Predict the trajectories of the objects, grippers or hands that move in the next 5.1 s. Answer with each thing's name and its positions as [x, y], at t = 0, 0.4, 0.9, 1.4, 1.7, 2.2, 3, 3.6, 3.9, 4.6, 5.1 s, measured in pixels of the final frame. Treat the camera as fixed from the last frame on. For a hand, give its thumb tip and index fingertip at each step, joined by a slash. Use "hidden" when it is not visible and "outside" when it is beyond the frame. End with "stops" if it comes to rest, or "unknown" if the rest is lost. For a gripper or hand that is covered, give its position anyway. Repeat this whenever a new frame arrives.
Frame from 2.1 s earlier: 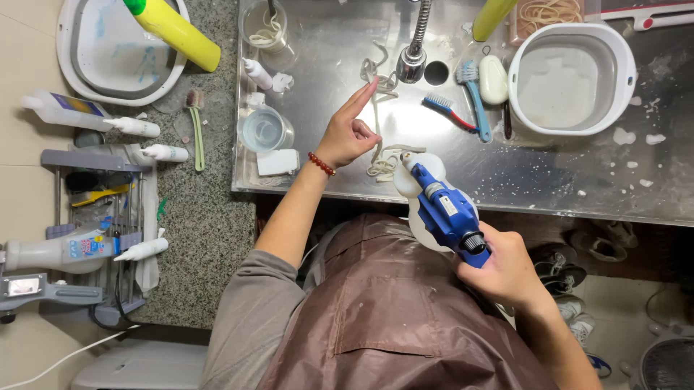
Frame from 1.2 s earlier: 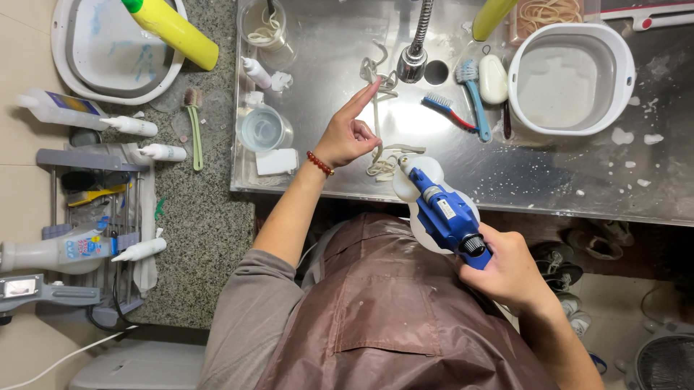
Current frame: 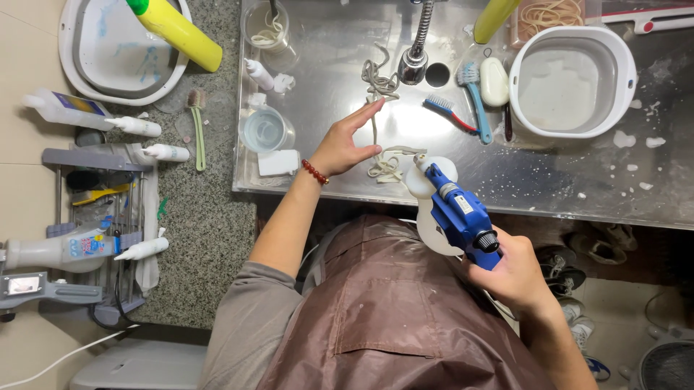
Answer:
blue spray gun with white bottle: [458, 211] [456, 209] [458, 212] [446, 210] [439, 208] [436, 211] [443, 209] [456, 208] [474, 194] [317, 245] [213, 238]
flat white shoelace: [382, 158] [382, 154] [379, 157] [375, 160] [374, 160] [375, 161] [378, 163] [378, 164] [380, 163] [333, 180] [271, 194]
left hand: [378, 150]/[382, 99] [378, 135]/[383, 106] [378, 138]/[382, 97] [376, 142]/[372, 90] [375, 141]/[373, 88] [375, 141]/[372, 89] [378, 147]/[377, 95] [370, 144]/[368, 94] [362, 146]/[358, 109] [266, 111]/[262, 96] [181, 154]/[177, 148]
right hand: [471, 266]/[465, 246] [470, 264]/[463, 243] [473, 265]/[468, 246] [463, 261]/[459, 241] [458, 258]/[455, 236] [456, 260]/[450, 237] [464, 258]/[455, 235] [465, 256]/[465, 238] [472, 238]/[475, 233] [359, 261]/[354, 242] [220, 260]/[209, 231]

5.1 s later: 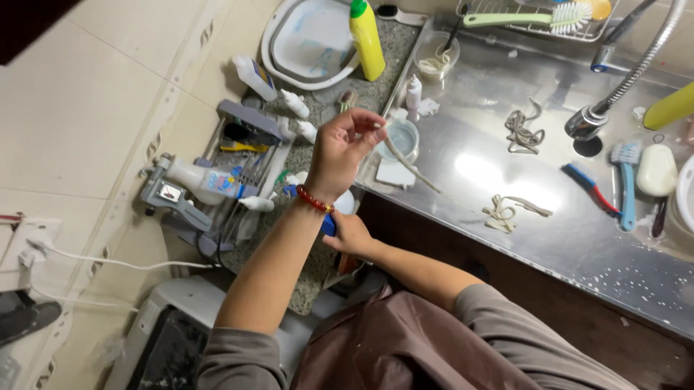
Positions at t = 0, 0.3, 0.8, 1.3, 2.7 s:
blue spray gun with white bottle: [332, 218] [285, 189] [289, 193] [311, 201] [481, 204]
flat white shoelace: [439, 193] [452, 196] [454, 192] [459, 188] [624, 207]
left hand: [385, 133]/[383, 127] [367, 127]/[366, 121] [373, 116]/[373, 114] [374, 118]/[373, 115] [563, 197]/[572, 195]
right hand: [325, 240]/[327, 212] [306, 220]/[305, 199] [307, 219]/[303, 214] [314, 238]/[307, 223] [693, 238]/[665, 207]

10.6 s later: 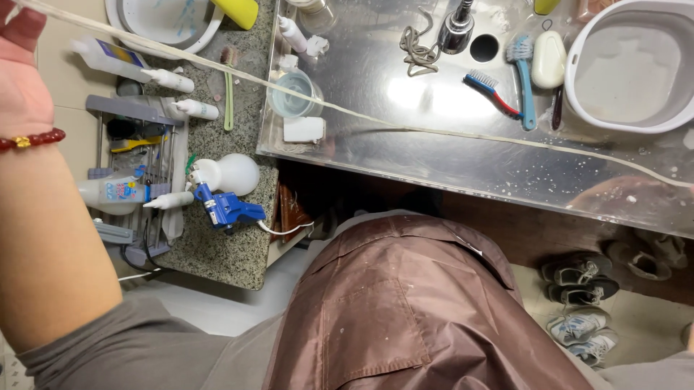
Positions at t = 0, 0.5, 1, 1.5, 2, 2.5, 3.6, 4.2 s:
flat white shoelace: [347, 113] [371, 121] [406, 146] [413, 125] [418, 131] [428, 142] [399, 101] [389, 101]

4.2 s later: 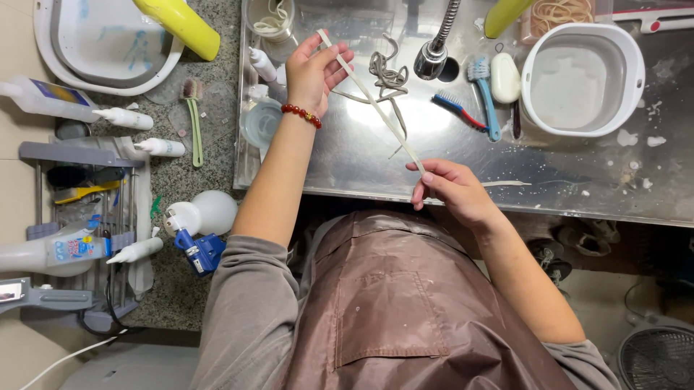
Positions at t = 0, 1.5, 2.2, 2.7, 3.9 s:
blue spray gun with white bottle: [202, 243] [202, 243] [202, 243] [215, 242] [492, 235]
flat white shoelace: [393, 128] [369, 163] [363, 147] [362, 137] [412, 131]
left hand: [331, 47]/[325, 31] [345, 154]/[369, 155] [349, 119]/[351, 118] [317, 95]/[330, 79] [418, 127]/[406, 94]
right hand: [426, 176]/[409, 170] [373, 180]/[357, 162] [300, 238]/[301, 230] [271, 242]/[266, 227] [484, 265]/[486, 253]

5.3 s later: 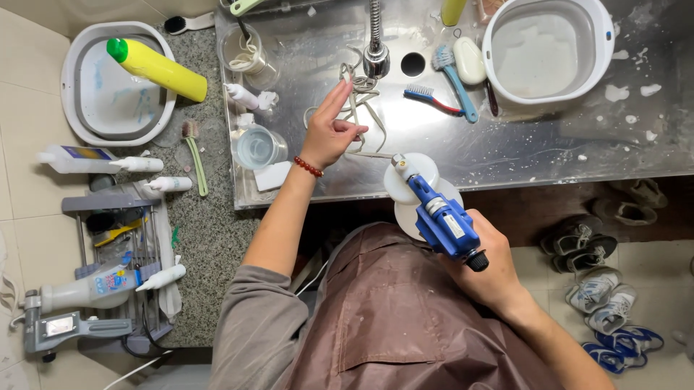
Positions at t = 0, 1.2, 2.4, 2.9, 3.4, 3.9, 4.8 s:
blue spray gun with white bottle: [439, 217] [424, 204] [409, 202] [406, 200] [405, 199] [403, 201] [403, 195]
flat white shoelace: [356, 125] [345, 130] stops
left hand: [355, 126]/[352, 81] [348, 120]/[338, 73] [347, 119]/[333, 68] [347, 120]/[333, 69] [347, 122]/[334, 70] [347, 126]/[336, 74] [345, 128]/[335, 77]
right hand: [442, 250]/[440, 226] [425, 243]/[429, 217] [425, 240]/[419, 216] [426, 237]/[420, 213] [426, 235]/[418, 207] stops

